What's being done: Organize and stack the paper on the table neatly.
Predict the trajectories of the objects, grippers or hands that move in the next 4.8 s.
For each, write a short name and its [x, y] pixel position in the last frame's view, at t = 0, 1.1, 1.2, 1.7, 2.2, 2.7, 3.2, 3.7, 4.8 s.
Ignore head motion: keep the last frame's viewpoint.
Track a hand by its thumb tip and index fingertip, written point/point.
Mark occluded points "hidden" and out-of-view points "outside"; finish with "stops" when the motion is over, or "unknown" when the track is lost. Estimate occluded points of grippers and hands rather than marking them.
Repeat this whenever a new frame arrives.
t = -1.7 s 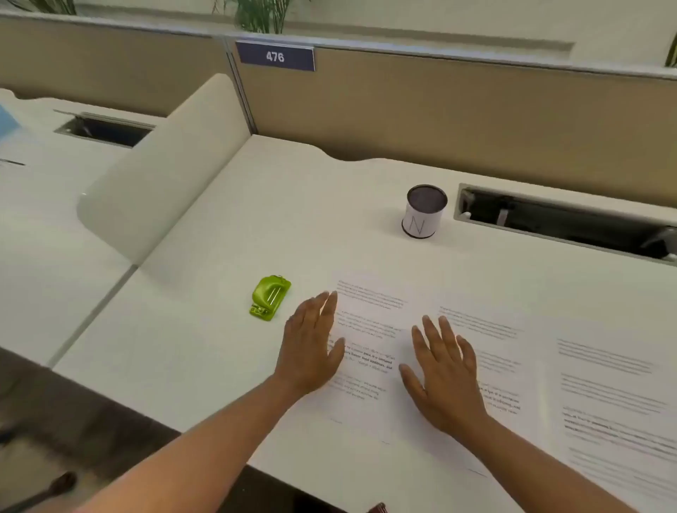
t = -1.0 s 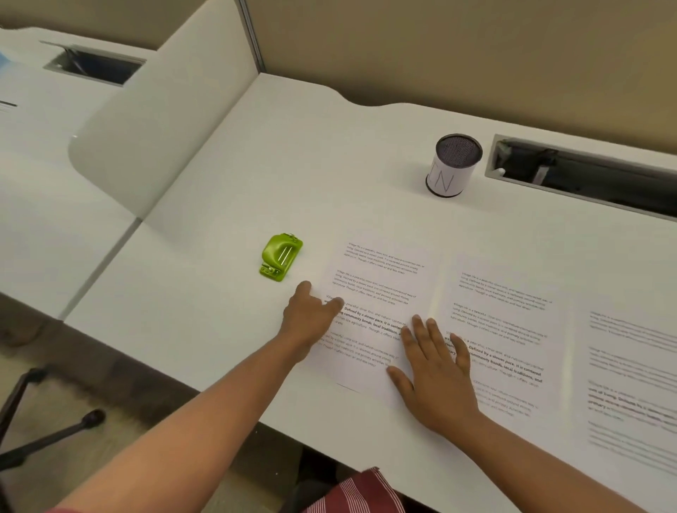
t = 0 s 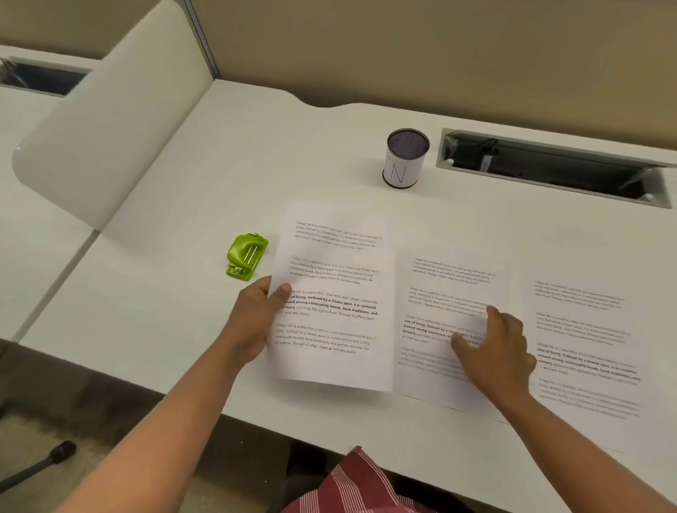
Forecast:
printed paper sheet: [334, 297] [422, 335] [423, 335] [368, 305] [360, 295] [360, 324] [355, 334] [356, 339] hidden
printed paper sheet: [449, 323] [504, 331] [510, 330] [501, 311] [466, 314] [442, 320] [442, 319] [444, 322] [452, 331]
left hand: [290, 286]/[299, 280] [381, 320]/[386, 322] [381, 320]/[386, 323] [329, 291]/[339, 287] [351, 293]/[363, 285] [381, 296]/[391, 290] [370, 290]/[386, 292] [376, 302]/[388, 294] [397, 308]/[400, 290]
right hand: [456, 338]/[493, 312] [472, 351]/[502, 348] [480, 345]/[496, 345] [555, 306]/[540, 310] [515, 308]/[502, 304] [479, 327]/[480, 307] [487, 324]/[488, 300] [484, 323]/[483, 298] [489, 325]/[491, 303]

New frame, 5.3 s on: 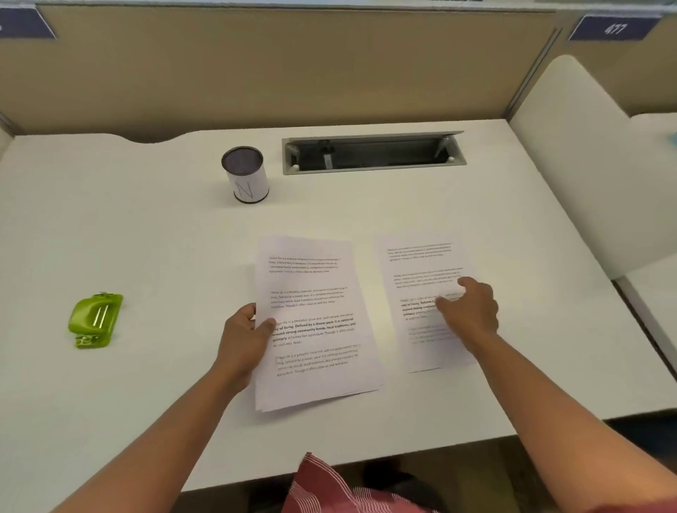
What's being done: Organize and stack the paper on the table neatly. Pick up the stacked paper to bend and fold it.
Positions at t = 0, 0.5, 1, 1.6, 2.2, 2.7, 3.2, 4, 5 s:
printed paper sheet: [314, 322] [329, 316] [307, 306] hidden hidden hidden hidden hidden hidden
printed paper sheet: [432, 299] [441, 300] [433, 267] [340, 282] [315, 229] [314, 250] [309, 250] [310, 254] [266, 217]
left hand: [271, 322]/[275, 307] [286, 316]/[288, 303] [265, 307]/[267, 292] [282, 299]/[291, 283] [270, 263]/[265, 249] [269, 263]/[270, 247] [264, 270]/[271, 256] [274, 279]/[279, 261] [263, 266]/[262, 252]
right hand: [439, 300]/[460, 284] [463, 317]/[480, 305] [471, 275]/[462, 280] [389, 294]/[382, 281] [371, 268]/[368, 252] [360, 269]/[355, 255] [357, 276]/[342, 262] [353, 287]/[337, 273] [331, 286]/[331, 264]

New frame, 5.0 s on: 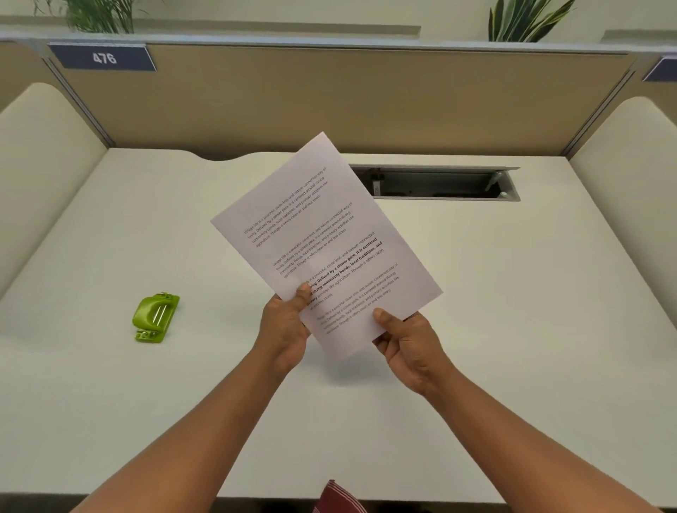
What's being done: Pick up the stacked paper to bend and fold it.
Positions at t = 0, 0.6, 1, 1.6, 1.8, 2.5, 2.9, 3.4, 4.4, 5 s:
printed paper sheet: [327, 246] [349, 269] [350, 291] [355, 293] [351, 281] [351, 283] [351, 288] [353, 289] [350, 316] [346, 232]
left hand: [310, 287]/[310, 273] [274, 273]/[263, 263] [283, 283]/[286, 267] [293, 310]/[296, 297] [292, 306]/[294, 294] [292, 309]/[294, 297] [293, 308]/[294, 297] [273, 280]/[281, 282] [298, 257]/[314, 267] [276, 269]/[281, 259]
right hand: [374, 314]/[376, 292] [403, 303]/[396, 289] [412, 310]/[402, 298] [404, 328]/[399, 313] [402, 321]/[398, 309] [403, 325]/[395, 313] [403, 328]/[394, 318] [408, 312]/[409, 293] [384, 279]/[371, 282] [382, 286]/[399, 278]

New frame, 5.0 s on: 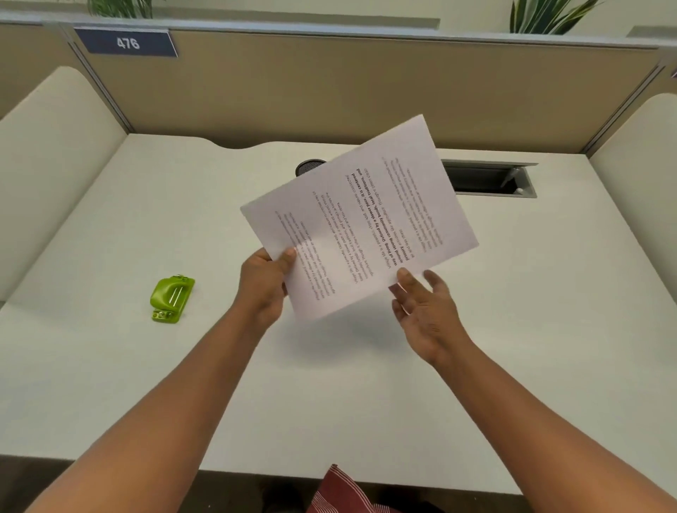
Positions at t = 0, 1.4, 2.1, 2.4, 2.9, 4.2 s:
printed paper sheet: [362, 220] [361, 265] [364, 259] [343, 240] [341, 222] [356, 264]
left hand: [292, 254]/[297, 244] [318, 270]/[327, 258] [320, 277]/[325, 263] [305, 264]/[308, 257] [321, 265]/[316, 245] [295, 280]/[300, 268]
right hand: [397, 274]/[413, 268] [391, 288]/[378, 283] [392, 293]/[381, 286] [396, 287]/[393, 274] [390, 284]/[395, 260] [407, 298]/[402, 286]

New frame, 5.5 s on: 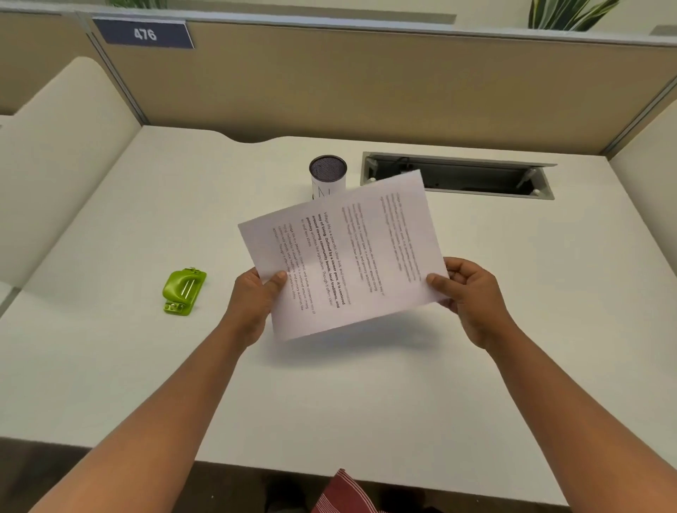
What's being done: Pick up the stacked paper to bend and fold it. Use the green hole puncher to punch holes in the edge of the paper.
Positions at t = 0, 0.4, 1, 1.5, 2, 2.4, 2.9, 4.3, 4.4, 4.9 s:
printed paper sheet: [344, 255] [340, 236] [339, 245] [311, 270] [260, 294] [313, 290] [411, 297] [397, 295] stops
green hole puncher: [184, 291] [184, 291] [184, 291] [183, 276] [179, 288] [240, 277] [341, 280] [346, 283] stops
left hand: [282, 274]/[286, 264] [294, 280]/[291, 267] [294, 291]/[291, 282] [196, 270]/[192, 262] [182, 279]/[166, 286] [248, 268]/[234, 274] [345, 274]/[328, 278] [352, 278]/[334, 284] [352, 278]/[334, 284] [350, 282]/[334, 273]
right hand: [428, 277]/[432, 264] [371, 278]/[372, 268] [366, 272]/[364, 262] [343, 277]/[339, 270] [295, 291]/[289, 285] [354, 289]/[348, 283] [448, 302]/[441, 294] [432, 298]/[425, 290] stops

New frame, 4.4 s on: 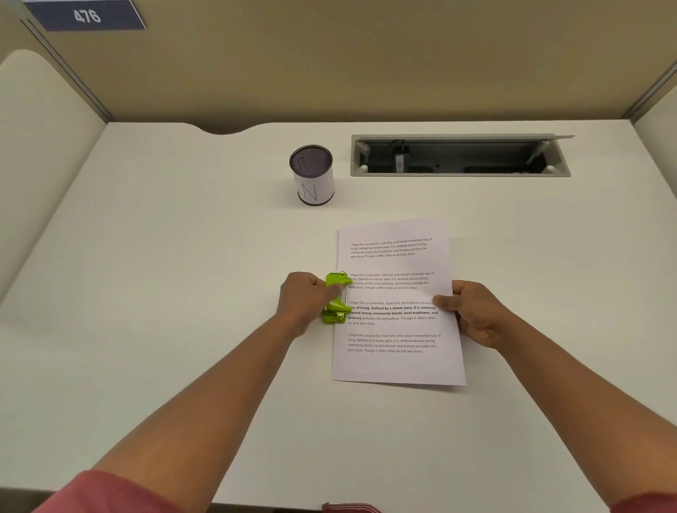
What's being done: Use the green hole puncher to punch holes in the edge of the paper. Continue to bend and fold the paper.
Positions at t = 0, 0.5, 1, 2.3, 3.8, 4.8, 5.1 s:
printed paper sheet: [397, 300] [396, 301] [394, 301] [430, 304] [516, 261] [527, 266] [493, 207]
green hole puncher: [336, 297] [336, 298] [334, 298] [343, 306] [360, 303] stops
left hand: [344, 289]/[325, 296] [343, 293]/[324, 283] [344, 295]/[317, 290] [351, 277]/[326, 264] [450, 268]/[467, 256] [454, 275]/[468, 266] [450, 256]/[455, 240]
right hand: [435, 303]/[426, 294] [433, 302]/[426, 294] [433, 302]/[426, 294] [473, 309]/[464, 299] [548, 309]/[549, 289] [546, 317]/[547, 295] [560, 322]/[562, 306]

